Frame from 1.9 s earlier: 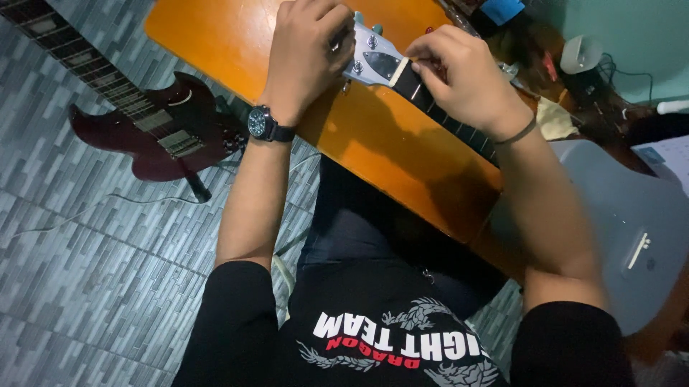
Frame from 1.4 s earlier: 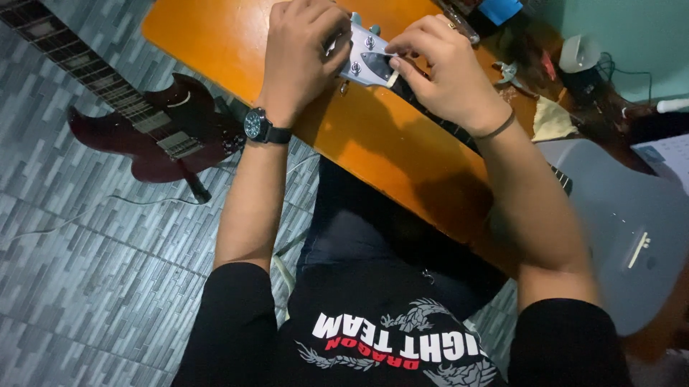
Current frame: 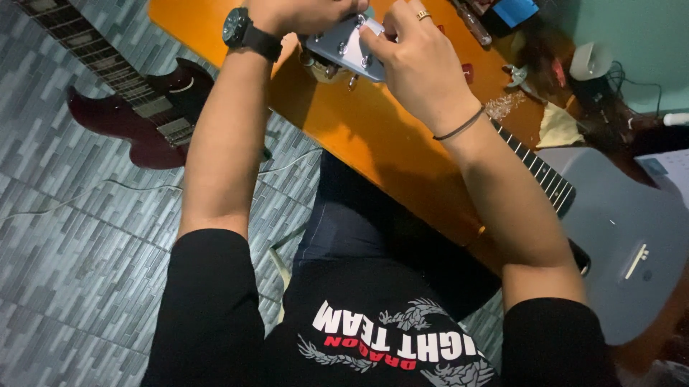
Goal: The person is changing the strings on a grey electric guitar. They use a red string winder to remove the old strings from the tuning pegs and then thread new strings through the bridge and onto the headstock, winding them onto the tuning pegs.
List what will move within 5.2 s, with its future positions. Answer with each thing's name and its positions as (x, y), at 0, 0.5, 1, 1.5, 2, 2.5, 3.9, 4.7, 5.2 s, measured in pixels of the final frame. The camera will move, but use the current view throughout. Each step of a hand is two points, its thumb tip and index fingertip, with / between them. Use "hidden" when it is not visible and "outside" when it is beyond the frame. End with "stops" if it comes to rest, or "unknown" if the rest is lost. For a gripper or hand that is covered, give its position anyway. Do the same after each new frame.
thin uncoiled guitar string: (368, 24) (364, 22) (364, 24) (361, 19) (358, 14) (362, 12) (403, 41) (371, 11) (372, 10)
right hand: (379, 45)/(369, 32) (382, 59)/(375, 27) (379, 31)/(365, 22) (380, 11)/(369, 13) (366, 12)/(373, 19) (372, 19)/(370, 24) (429, 65)/(432, 63) outside outside/(384, 4)

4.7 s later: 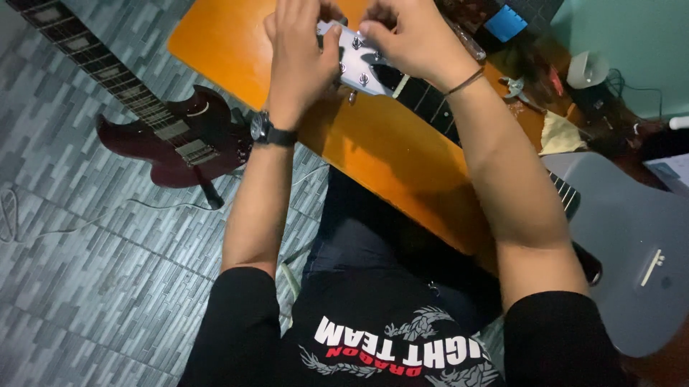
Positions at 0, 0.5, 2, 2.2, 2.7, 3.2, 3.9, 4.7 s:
red string winder: (433, 68) (433, 68) (433, 68) (444, 61) (395, 8) (385, 23) (377, 6) (376, 8)
left hand: (335, 28)/(335, 23) (354, 40)/(354, 38) (359, 40)/(359, 40) (359, 39)/(358, 38) (349, 27)/(354, 26) (350, 27)/(355, 30) (349, 30)/(357, 33) (349, 29)/(352, 30)
right hand: (362, 25)/(361, 26) (369, 25)/(374, 32) (441, 74)/(448, 44) (432, 86)/(439, 44) (393, 3)/outside (385, 27)/(372, 22) (369, 26)/(366, 15) outside

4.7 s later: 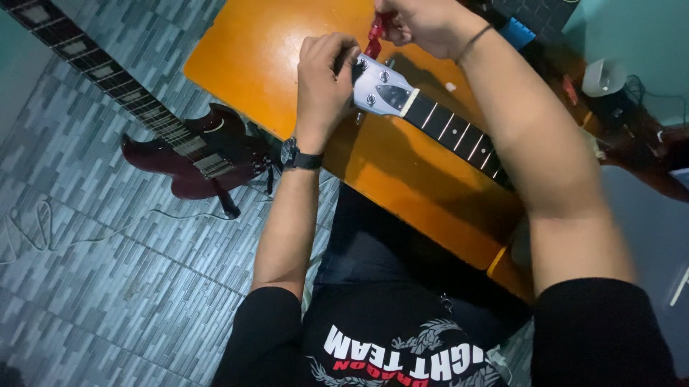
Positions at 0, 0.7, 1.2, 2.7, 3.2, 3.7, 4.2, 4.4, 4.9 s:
red string winder: (376, 34) (400, 30) (392, 39) (378, 54) (372, 38) (365, 43) (386, 48) (365, 39) (365, 41)
left hand: (354, 51)/(356, 51) (385, 39)/(395, 32) (335, 122)/(315, 79) (353, 50)/(355, 50) stops
right hand: (376, 5)/(384, 17) (401, 7)/(391, 26) (406, 19)/(398, 25) (385, 39)/(385, 46) (382, 6)/(381, 28) (363, 23)/(362, 31) (389, 50)/(382, 39) (370, 21)/(369, 34) (366, 19)/(366, 31)

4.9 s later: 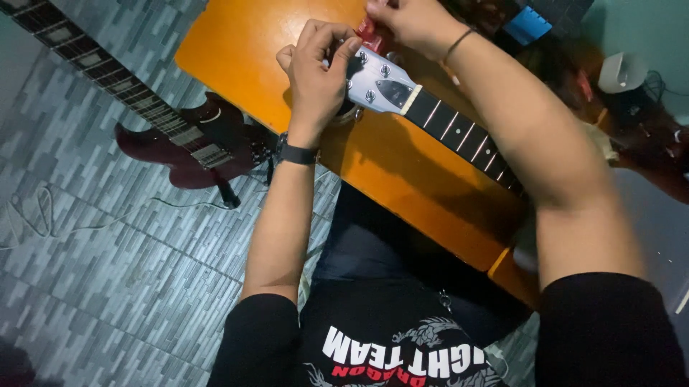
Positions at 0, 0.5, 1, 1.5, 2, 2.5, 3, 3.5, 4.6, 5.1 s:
red string winder: (368, 30) (366, 30) (365, 28) (383, 33) (396, 44) (386, 32) (377, 27) (374, 22) (385, 31) (365, 24)
right hand: (369, 6)/(369, 19) (368, 6)/(365, 18) (367, 3)/(366, 9) (380, 23)/(382, 23) (405, 22)/(406, 30) outside/(401, 19) outside/(390, 16) (388, 1)/(387, 12) (397, 7)/(399, 13) outside

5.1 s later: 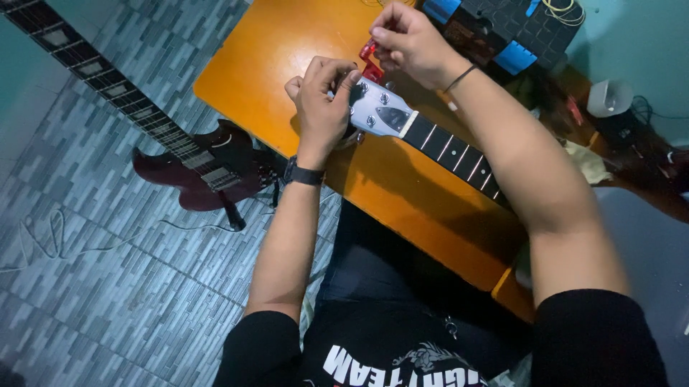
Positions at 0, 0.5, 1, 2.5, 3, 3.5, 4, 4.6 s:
red string winder: (368, 58) (378, 65) (390, 72) (380, 67) (366, 57) (388, 65) (387, 72) (446, 65)
right hand: (374, 34)/(377, 34) (377, 49)/(381, 46) (396, 54)/(401, 53) (376, 54)/(381, 53) (366, 37)/(366, 34) (393, 45)/(386, 44) (386, 52)/(379, 48) (422, 82)/(415, 75)

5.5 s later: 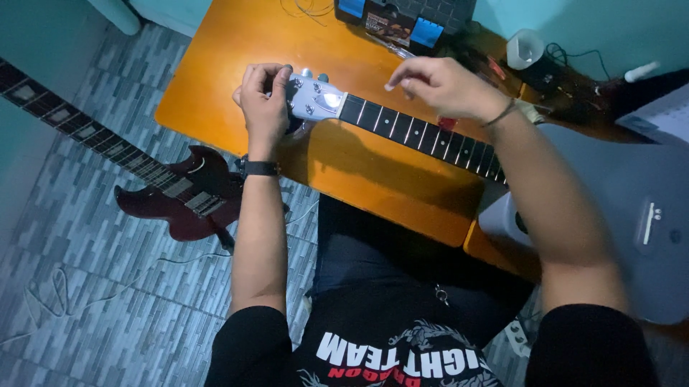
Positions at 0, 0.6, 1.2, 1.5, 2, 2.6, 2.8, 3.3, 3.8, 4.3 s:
red string winder: (444, 118) (417, 96) (412, 106) (424, 105) stops
coiled bronze guitar string: hidden hidden hidden hidden hidden outside (448, 118) (535, 272) (558, 303) (555, 275)
left hand: (286, 70)/(288, 75) (267, 70)/(277, 66) (263, 97)/(262, 83) (262, 96)/(260, 79) (250, 98)/(255, 81) (243, 109)/(242, 98) (411, 132)/(414, 108) (545, 260)/(546, 261) (570, 295)/(574, 304) (542, 279)/(558, 261)
right hand: (404, 84)/(392, 85) (421, 104)/(408, 94) (408, 102)/(404, 93) (420, 118)/(412, 113) unknown

